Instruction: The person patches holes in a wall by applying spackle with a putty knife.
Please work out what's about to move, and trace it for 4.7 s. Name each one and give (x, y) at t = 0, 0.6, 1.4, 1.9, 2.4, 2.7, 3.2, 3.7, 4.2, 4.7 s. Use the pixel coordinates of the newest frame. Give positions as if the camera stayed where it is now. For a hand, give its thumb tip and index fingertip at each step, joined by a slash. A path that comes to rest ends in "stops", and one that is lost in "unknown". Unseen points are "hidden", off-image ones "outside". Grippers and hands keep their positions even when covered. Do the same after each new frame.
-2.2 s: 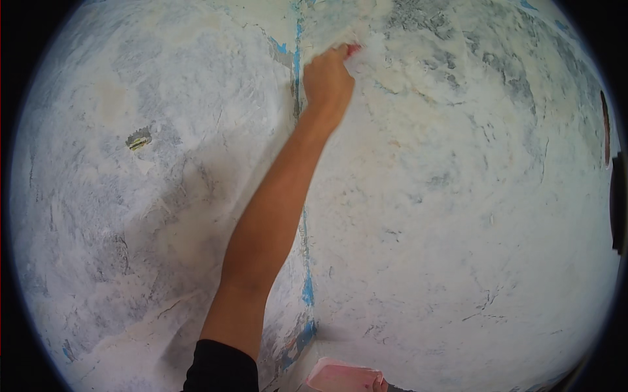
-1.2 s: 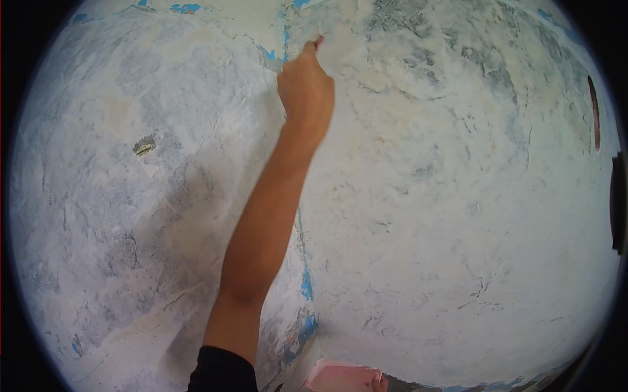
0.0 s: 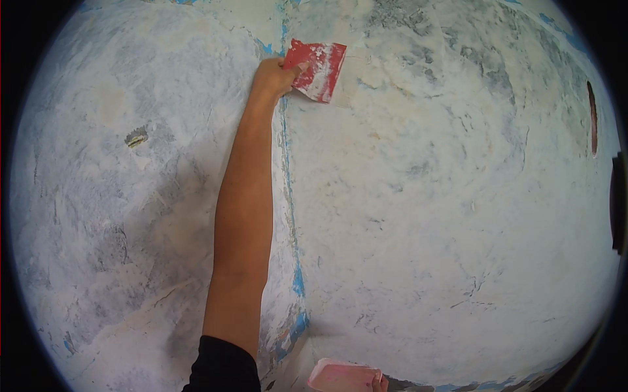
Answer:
red plastic putty scraper: (316, 71) (347, 53) (363, 73) (304, 24) (408, 131) (336, 87) (308, 89) (355, 82) (310, 84) (311, 110)
left hand: (307, 65)/(297, 68) (328, 64)/(342, 51) (352, 96)/(367, 70) (301, 50)/(307, 25) (379, 141)/(405, 121) (326, 113)/(343, 88) (293, 109)/(312, 88) (349, 109)/(364, 78) (305, 112)/(313, 85) (295, 136)/(309, 107)

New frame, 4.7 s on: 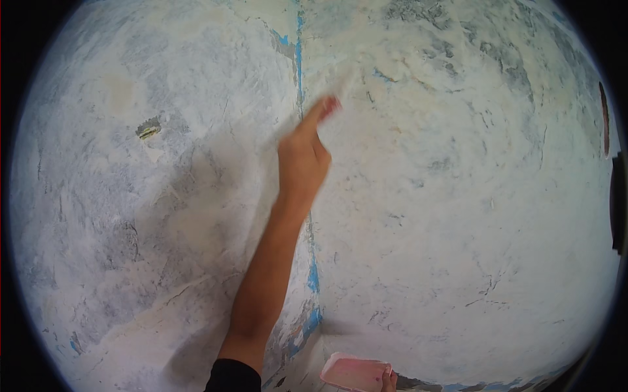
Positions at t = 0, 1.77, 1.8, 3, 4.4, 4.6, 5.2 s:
red plastic putty scraper: (330, 102) (365, 384) (365, 385) (366, 367) (341, 257) (313, 140) (342, 160)
pink plastic spackle tray: (356, 373) (357, 368) (357, 369) (371, 365) (370, 344) stops
left hand: (313, 129)/(328, 99) (351, 382)/(365, 376) (350, 383)/(364, 377) (353, 372)/(367, 367) (332, 268)/(333, 263) (315, 144)/(315, 133) (324, 172)/(341, 148)
right hand: (385, 370)/(388, 367) (391, 366)/(388, 358) (391, 366)/(389, 358) (406, 362)/(400, 355) (407, 344)/(403, 339) (406, 344)/(399, 341) (402, 346)/(395, 345)

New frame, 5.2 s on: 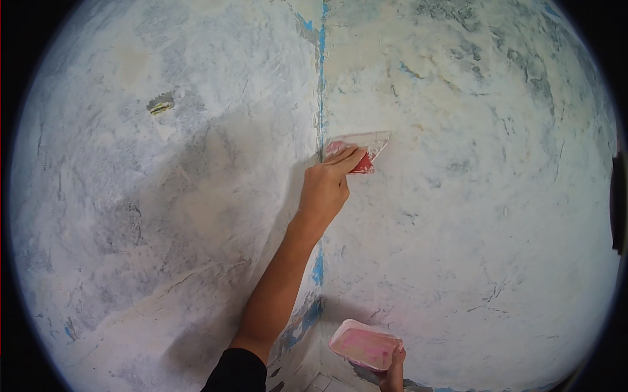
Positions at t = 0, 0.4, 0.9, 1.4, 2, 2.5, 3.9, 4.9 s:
red plastic putty scraper: (358, 152) (346, 23) (353, 139) (359, 88) (350, 17) (351, 150) (366, 35) (357, 122)
pink plastic spackle tray: (366, 346) (355, 355) (359, 357) (364, 359) (352, 360) (350, 358) (349, 371) (341, 371)
left hand: (338, 163)/(359, 140) (325, 37)/(346, 20) (328, 145)/(352, 126) (339, 106)/(360, 78) (329, 33)/(349, 14) (328, 161)/(352, 138) (350, 49)/(366, 31) (346, 152)/(358, 121)
right hand: (399, 346)/(391, 344) (391, 354)/(386, 351) (392, 357)/(390, 353) (394, 358)/(389, 356) (384, 360)/(382, 357) (382, 358)/(380, 353) (380, 370)/(381, 366) (370, 368)/(372, 364)

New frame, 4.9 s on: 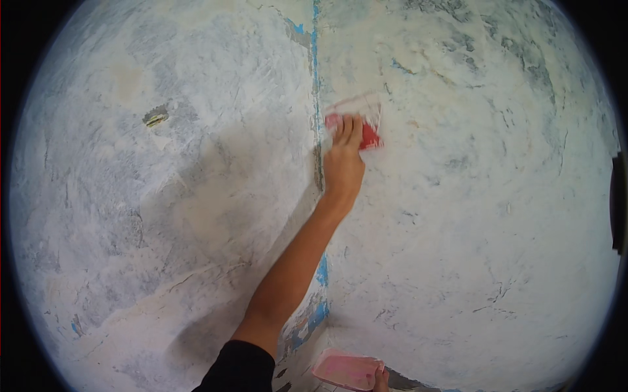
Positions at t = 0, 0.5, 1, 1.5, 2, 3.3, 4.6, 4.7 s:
red plastic putty scraper: (356, 122) (339, 137) (356, 140) (349, 130) (351, 134) (356, 172) (339, 370) (345, 371)
left hand: (347, 152)/(357, 121) (316, 158)/(334, 127) (343, 163)/(355, 134) (336, 161)/(347, 131) (333, 156)/(347, 128) (348, 196)/(352, 165) (331, 376)/(338, 369) (332, 376)/(340, 368)

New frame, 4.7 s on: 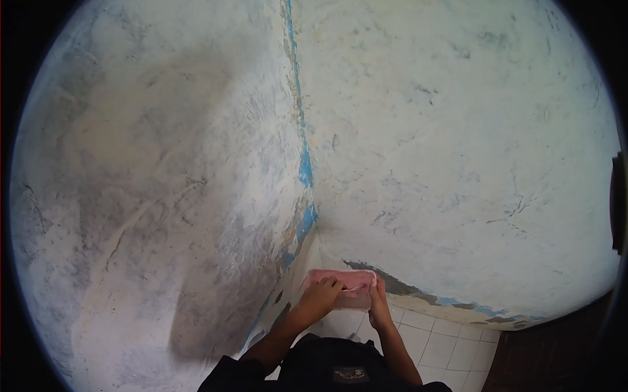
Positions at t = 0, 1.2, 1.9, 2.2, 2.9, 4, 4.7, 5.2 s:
red plastic putty scraper: (346, 289) (358, 297) (355, 293) (347, 279) (342, 199) outside outside outside
pink plastic spackle tray: (342, 289) (349, 285) (349, 280) (349, 277) (366, 258) (366, 272) stops
left hand: (334, 297)/(341, 286) (347, 299)/(351, 295) (341, 293)/(347, 288) (335, 283)/(345, 278) (326, 208)/(330, 196) outside (314, 1)/outside outside
right hand: (372, 282)/(370, 273) (385, 280)/(377, 269) (385, 276)/(378, 265) (386, 273)/(381, 263) (401, 263)/(395, 253) (404, 274)/(392, 267) unknown

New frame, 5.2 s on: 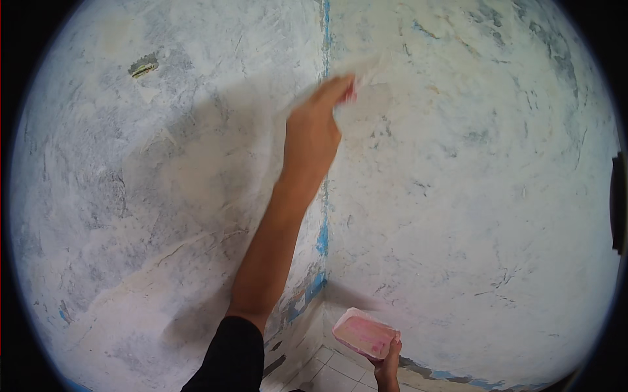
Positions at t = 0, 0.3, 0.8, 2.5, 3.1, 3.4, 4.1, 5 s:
red plastic putty scraper: (351, 86) (361, 56) (368, 200) (359, 208) (365, 98) (354, 145) (355, 205) (363, 77)
pink plastic spackle tray: (366, 334) (361, 340) (372, 339) (359, 347) (353, 349) stops
left hand: (328, 105)/(351, 79) (339, 70)/(364, 50) (351, 212)/(374, 187) (351, 227)/(362, 205) (345, 119)/(361, 90) (348, 164)/(361, 138) (346, 225)/(355, 201) (340, 104)/(358, 71)
right hand: (398, 338)/(393, 332) (395, 343)/(387, 338) (406, 342)/(398, 338) (391, 350)/(389, 346) (385, 351)/(383, 347) (388, 358)/(387, 354) (383, 356)/(382, 352) (383, 355)/(384, 351)

